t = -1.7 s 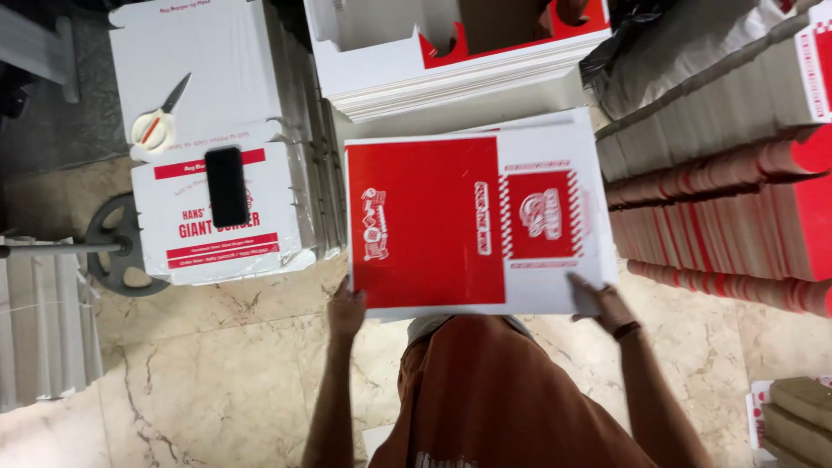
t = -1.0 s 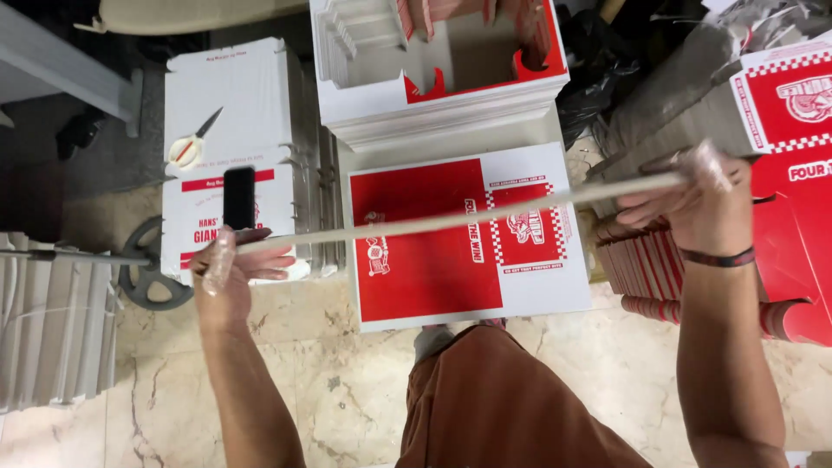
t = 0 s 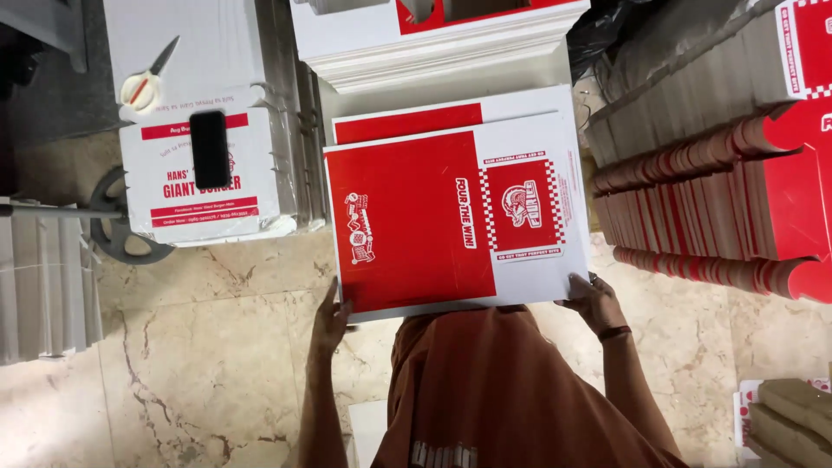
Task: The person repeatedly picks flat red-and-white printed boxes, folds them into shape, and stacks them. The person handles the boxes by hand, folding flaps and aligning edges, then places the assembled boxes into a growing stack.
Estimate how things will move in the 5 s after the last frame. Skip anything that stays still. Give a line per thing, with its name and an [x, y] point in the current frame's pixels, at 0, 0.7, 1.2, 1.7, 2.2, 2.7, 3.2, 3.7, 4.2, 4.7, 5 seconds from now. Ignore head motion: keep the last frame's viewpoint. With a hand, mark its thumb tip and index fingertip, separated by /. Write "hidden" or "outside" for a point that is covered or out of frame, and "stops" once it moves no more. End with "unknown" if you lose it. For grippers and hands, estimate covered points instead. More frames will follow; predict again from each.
left hand: [352, 299]/[329, 277] [525, 235]/[526, 181] [537, 215]/[549, 190] [504, 243]/[525, 186] [475, 269]/[509, 227] [492, 274]/[520, 231] [471, 275]/[498, 238] [458, 278]/[479, 241] [394, 303]/[425, 254] [409, 269]/[444, 238] [394, 235]/[428, 209]
right hand: [572, 274]/[572, 273] [560, 257]/[558, 267] [538, 151]/[551, 166] [506, 155]/[528, 166] [639, 261]/[621, 276] [516, 271]/[514, 271] [507, 277]/[510, 279] [499, 272]/[506, 271] [418, 314]/[421, 303] [443, 289]/[456, 278] [439, 299]/[433, 301]

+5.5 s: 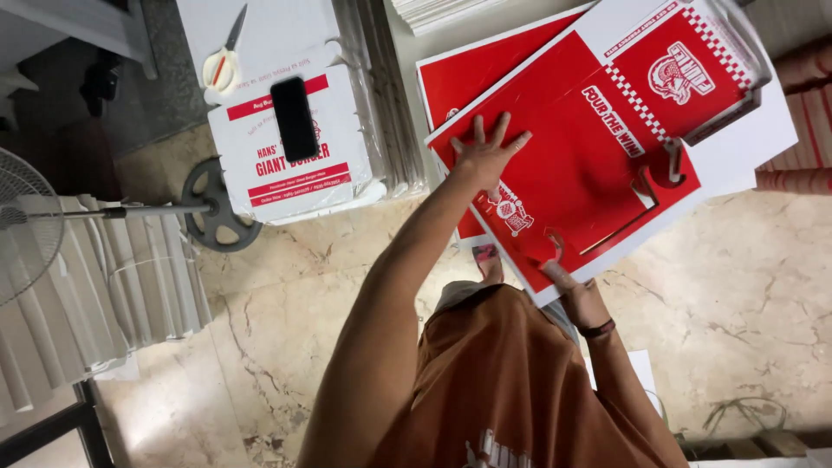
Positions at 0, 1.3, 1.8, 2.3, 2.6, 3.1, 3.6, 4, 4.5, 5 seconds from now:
bunch of red-and-white printed box blanks: [601, 137] [553, 141] [557, 139] [587, 133] [580, 138] [587, 123] [586, 129] [568, 120] [569, 110] [565, 110]
left hand: [489, 190]/[527, 132] [689, 280]/[698, 279] [695, 194]/[690, 130] [710, 179]/[711, 117] [682, 181]/[706, 142] [690, 164]/[723, 139] [575, 195]/[595, 150] [576, 195]/[591, 134] [563, 180]/[591, 116] [556, 177]/[578, 120]
right hand: [545, 265]/[550, 255] [730, 79]/[762, 39] [704, 187]/[687, 188] [730, 174]/[724, 212] [719, 164]/[715, 191] [730, 156]/[730, 190] [641, 200]/[618, 222] [584, 191]/[575, 205] [570, 181]/[567, 216] [570, 180]/[564, 203]

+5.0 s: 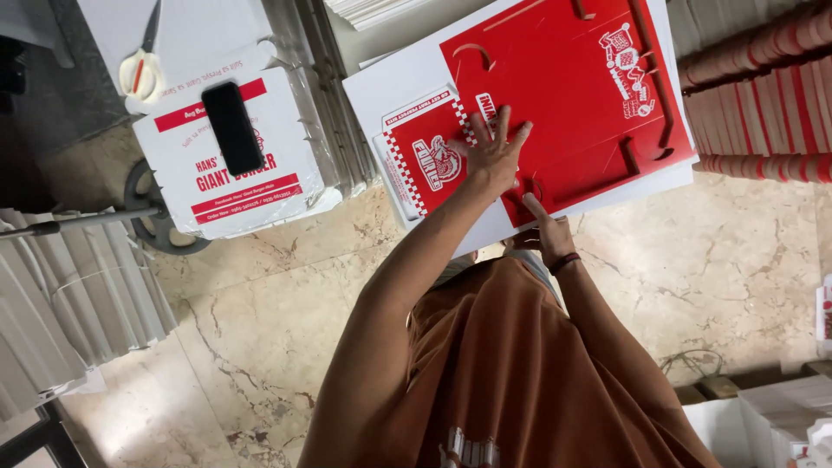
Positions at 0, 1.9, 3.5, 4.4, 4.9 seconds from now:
bunch of red-and-white printed box blanks: [517, 120] [578, 150] [578, 150] [534, 158] [530, 156]
red-and-white cardboard offcut frames: hidden outside [550, 122] [538, 134] [540, 137]
left hand: [512, 182]/[531, 125] [368, 4]/outside [458, 265]/[455, 216] [394, 181]/[394, 182] [396, 182]/[389, 184]

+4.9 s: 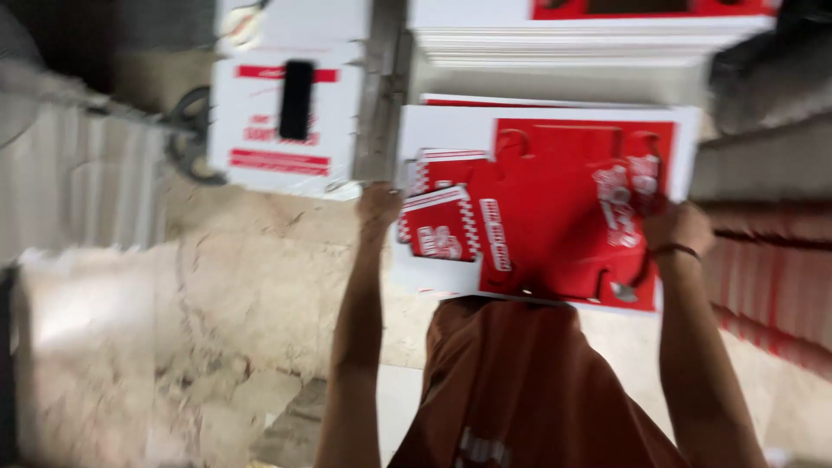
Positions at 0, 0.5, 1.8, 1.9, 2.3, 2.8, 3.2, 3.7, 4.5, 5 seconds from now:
bunch of red-and-white printed box blanks: [526, 218] [534, 219] [534, 219] [534, 219] [534, 219] [534, 219] [534, 219] [534, 219] [523, 234] [532, 201]
red-and-white cardboard offcut frames: [539, 205] [541, 202] outside outside hidden hidden hidden hidden hidden hidden
stack of cardboard offcut frames: [578, 29] [578, 29] [578, 29] [578, 29] outside outside outside outside [577, 22] [577, 22]
left hand: [402, 191]/[396, 190] [401, 182]/[397, 192] outside outside [449, 37]/outside [453, 31]/outside outside outside [423, 227]/[376, 193] [449, 218]/[411, 188]
right hand: [647, 212]/[669, 220] [675, 212]/[679, 219] outside outside [702, 47]/outside [709, 45]/[720, 14] outside outside [617, 211]/[674, 182] [616, 207]/[652, 201]

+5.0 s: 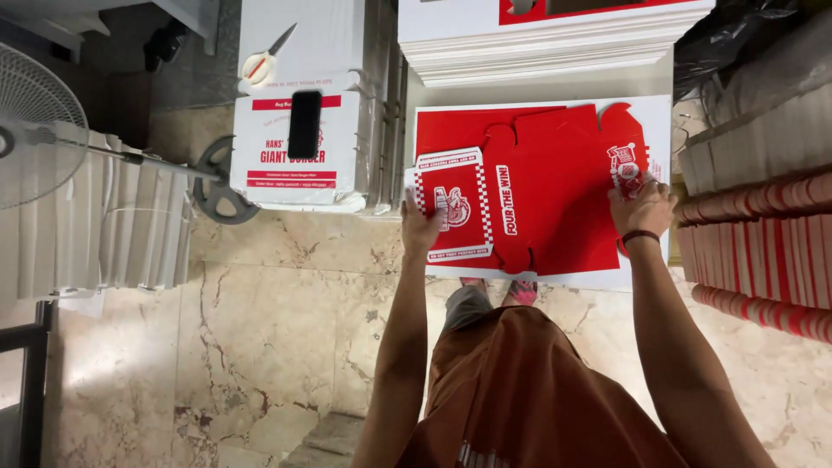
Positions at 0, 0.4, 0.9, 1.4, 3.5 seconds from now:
bunch of red-and-white printed box blanks: [530, 202] [503, 230] [509, 219] [478, 188] hidden
left hand: [447, 213]/[410, 188] [406, 218]/[399, 212] [384, 201]/[380, 184] [388, 184]/[385, 163] [590, 164]/[601, 124]
right hand: [608, 192]/[643, 184] [581, 214]/[589, 212] [605, 251]/[612, 237] [576, 250]/[573, 238] outside/[791, 180]

